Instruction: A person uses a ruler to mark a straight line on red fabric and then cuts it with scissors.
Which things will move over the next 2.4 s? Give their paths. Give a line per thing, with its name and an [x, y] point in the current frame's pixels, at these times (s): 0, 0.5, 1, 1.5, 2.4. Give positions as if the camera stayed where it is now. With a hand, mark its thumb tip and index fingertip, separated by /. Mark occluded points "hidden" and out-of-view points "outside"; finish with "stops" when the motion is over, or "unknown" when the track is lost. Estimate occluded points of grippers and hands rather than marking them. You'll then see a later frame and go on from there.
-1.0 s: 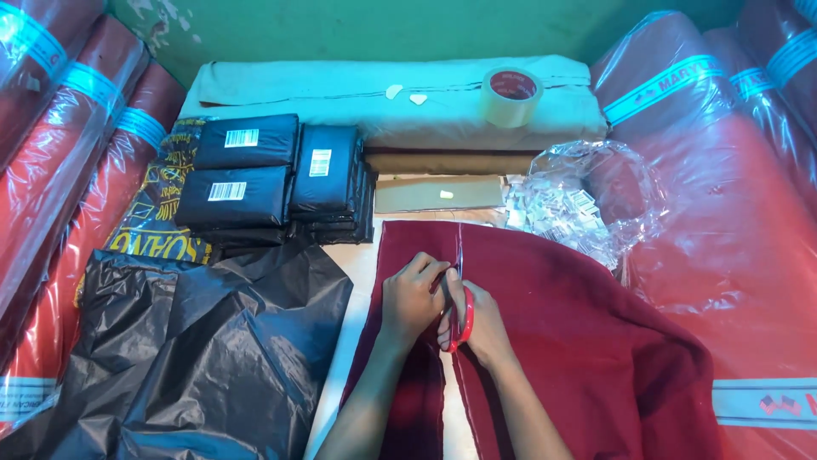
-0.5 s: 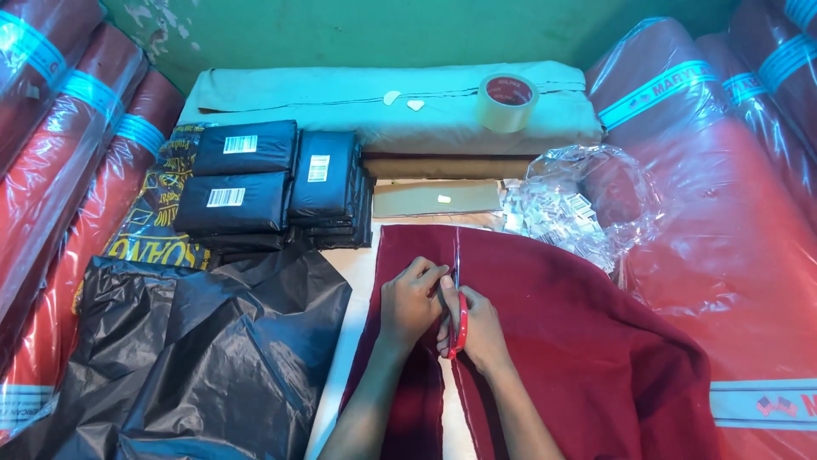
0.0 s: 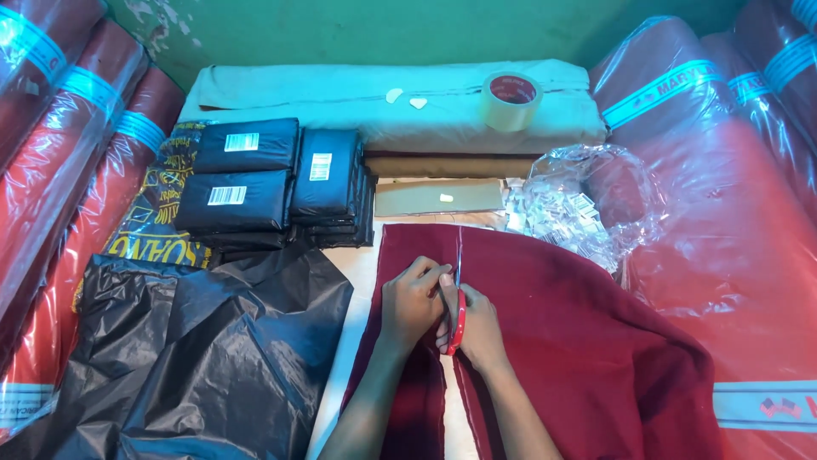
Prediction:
red-handled scissors: [458, 305] [462, 302] [463, 298] [462, 297] [464, 289]
right hand: [441, 280]/[440, 311] [448, 272]/[441, 306] [455, 266]/[442, 300] [453, 270]/[443, 302] [449, 259]/[443, 292]

